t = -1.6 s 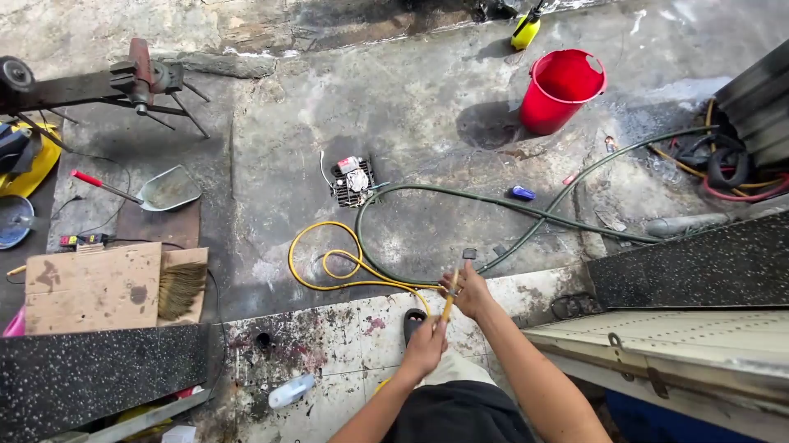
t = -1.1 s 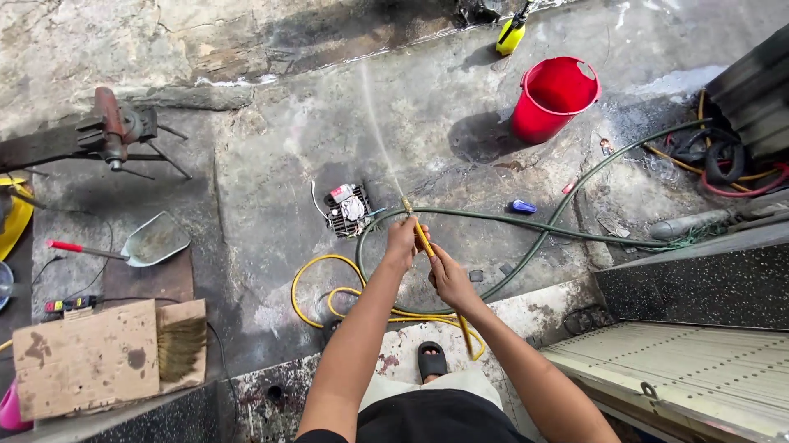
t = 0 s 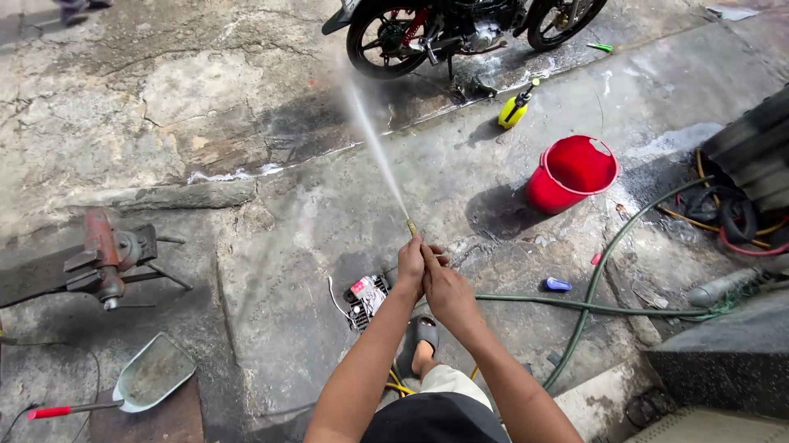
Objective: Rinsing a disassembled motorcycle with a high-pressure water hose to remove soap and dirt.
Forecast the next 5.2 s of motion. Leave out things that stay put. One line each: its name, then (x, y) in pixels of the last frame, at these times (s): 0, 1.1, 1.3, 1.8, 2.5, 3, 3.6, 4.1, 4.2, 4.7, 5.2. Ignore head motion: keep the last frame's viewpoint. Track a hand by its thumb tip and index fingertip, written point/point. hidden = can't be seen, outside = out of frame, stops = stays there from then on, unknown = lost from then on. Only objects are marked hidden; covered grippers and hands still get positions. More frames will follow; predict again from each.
yellow hose with brass spray nozzle: (415, 234) (432, 73) (454, 45) (511, 29) (533, 5) outside outside (527, 5) (524, 6) (524, 10) (528, 16)
left hand: (419, 235)/(426, 236) (438, 83)/(443, 97) (457, 62)/(463, 76) (511, 44)/(515, 56) (530, 21)/(529, 35) (521, 8)/(525, 16) (534, 8)/(529, 18) (523, 24)/(523, 31) (518, 26)/(519, 32) (518, 27)/(520, 36) (525, 31)/(527, 38)
right hand: (429, 272)/(422, 245) (442, 75)/(440, 71) (454, 38)/(454, 35) (514, 20)/(514, 20) outside outside outside outside outside outside (543, 3)/(537, 5)

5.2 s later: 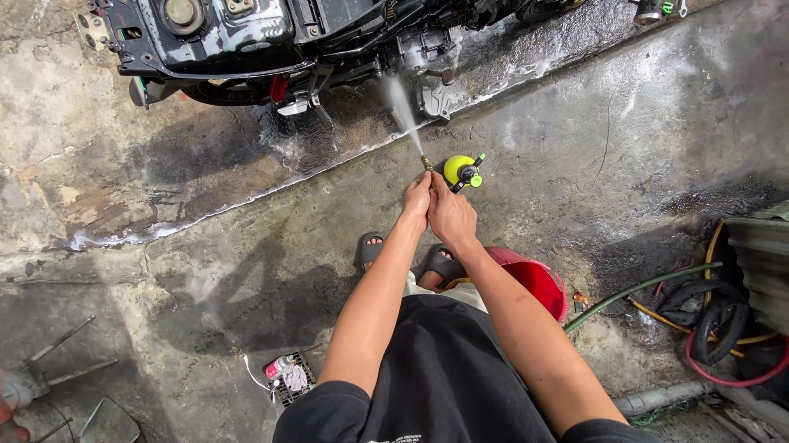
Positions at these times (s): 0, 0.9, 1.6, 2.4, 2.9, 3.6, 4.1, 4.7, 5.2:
yellow hose with brass spray nozzle: (428, 166) (476, 148) (519, 116) (553, 102) (590, 116) (580, 119) (617, 107) (595, 93) (610, 77)
left hand: (431, 170)/(436, 178) (479, 162)/(484, 165) (522, 132)/(517, 132) (546, 116)/(539, 114) (584, 128)/(563, 123) (560, 133)/(539, 126) (569, 128)/(552, 116) (562, 113)/(549, 104) (593, 88)/(591, 93)
right hand: (434, 193)/(433, 175) (480, 177)/(480, 161) (521, 145)/(524, 126) (571, 131)/(566, 112) (626, 136)/(617, 117) (617, 149)/(607, 128) (618, 131)/(608, 110) (596, 122)/(592, 101) (629, 114)/(634, 88)

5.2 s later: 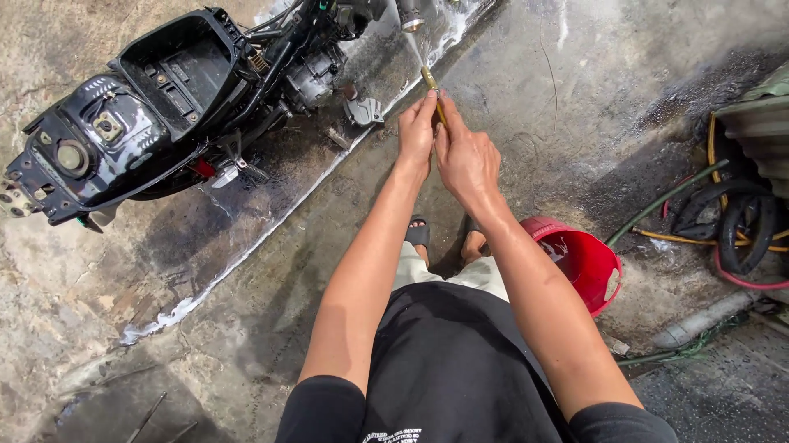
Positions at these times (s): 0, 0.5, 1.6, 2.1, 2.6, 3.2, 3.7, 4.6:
yellow hose with brass spray nozzle: (432, 85) (376, 121) (348, 11) (348, 36) (347, 60) (308, 120) (249, 61) (318, 138)
left hand: (434, 92)/(440, 93) (384, 117)/(391, 123) (392, 86)/(408, 56) (428, 112)/(455, 87) (401, 140)/(422, 119) (355, 199)/(363, 195) (320, 201)/(327, 193) (340, 187)/(346, 187)
right hand: (443, 128)/(442, 97) (390, 147)/(387, 120) (384, 56)/(376, 10) unknown

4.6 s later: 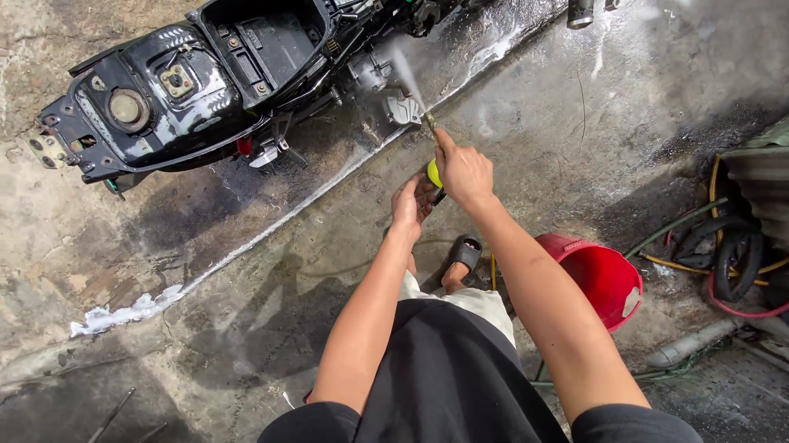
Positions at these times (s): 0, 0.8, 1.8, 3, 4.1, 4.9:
yellow hose with brass spray nozzle: (430, 122) (441, 183) (393, 189) (455, 173) (477, 133) (497, 98)
left hand: (421, 176)/(425, 178) (417, 225)/(419, 225) (395, 232)/(394, 225) (406, 244)/(399, 236) (433, 209)/(428, 203) (419, 140)/(415, 128)
right hand: (435, 155)/(431, 142) (453, 207)/(447, 190) (400, 208)/(394, 192) (459, 183)/(458, 173) (483, 137)/(483, 130) (503, 109)/(496, 97)

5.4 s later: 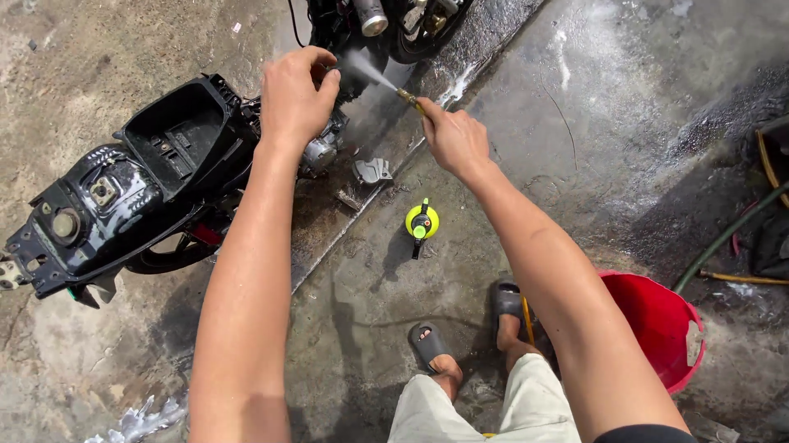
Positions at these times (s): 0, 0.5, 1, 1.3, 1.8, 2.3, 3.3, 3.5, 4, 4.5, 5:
yellow hose with brass spray nozzle: (413, 102) (474, 103) (436, 115) (436, 111) (459, 104) (450, 116) (423, 114) (415, 105) (410, 81) (427, 73) outside
left hand: (333, 78)/(333, 67) (328, 109)/(320, 108) (408, 120)/(425, 127) (409, 112)/(428, 114) (426, 116)/(431, 121) (429, 130)/(425, 138) (410, 141)/(409, 153) (406, 147)/(405, 157) (366, 142)/(364, 153) (403, 133)/(407, 143) (513, 218)/(502, 191)
right hand: (428, 125)/(420, 112) (495, 128)/(483, 110) (474, 131)/(463, 120) (473, 125)/(462, 113) (475, 127)/(464, 114) (470, 138)/(457, 124) (434, 136)/(420, 120) (427, 129)/(415, 113) (426, 106)/(413, 95) (441, 105)/(432, 93) (463, 3)/outside

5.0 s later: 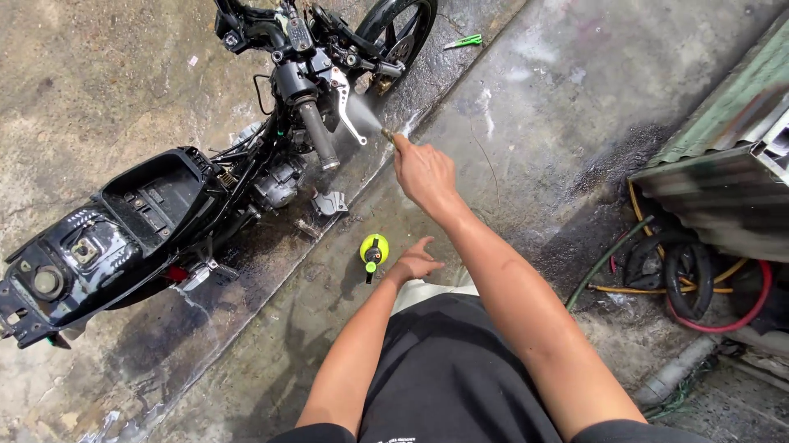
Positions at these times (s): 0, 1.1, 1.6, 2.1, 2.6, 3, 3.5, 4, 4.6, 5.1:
yellow hose with brass spray nozzle: (390, 137) (447, 54) (432, 12) outside outside outside outside (463, 22) outside outside
left hand: (441, 263)/(434, 239) (441, 165)/(442, 165) (451, 170)/(448, 174) (497, 184)/(487, 188) (548, 185)/(539, 180) (566, 149)/(559, 150) (575, 163)/(565, 171) (517, 82)/(511, 78) (455, 24)/(444, 30) outside
right hand: (397, 155)/(393, 145) (504, 32)/(480, 29) outside outside outside outside outside (486, 33)/(463, 28) outside outside

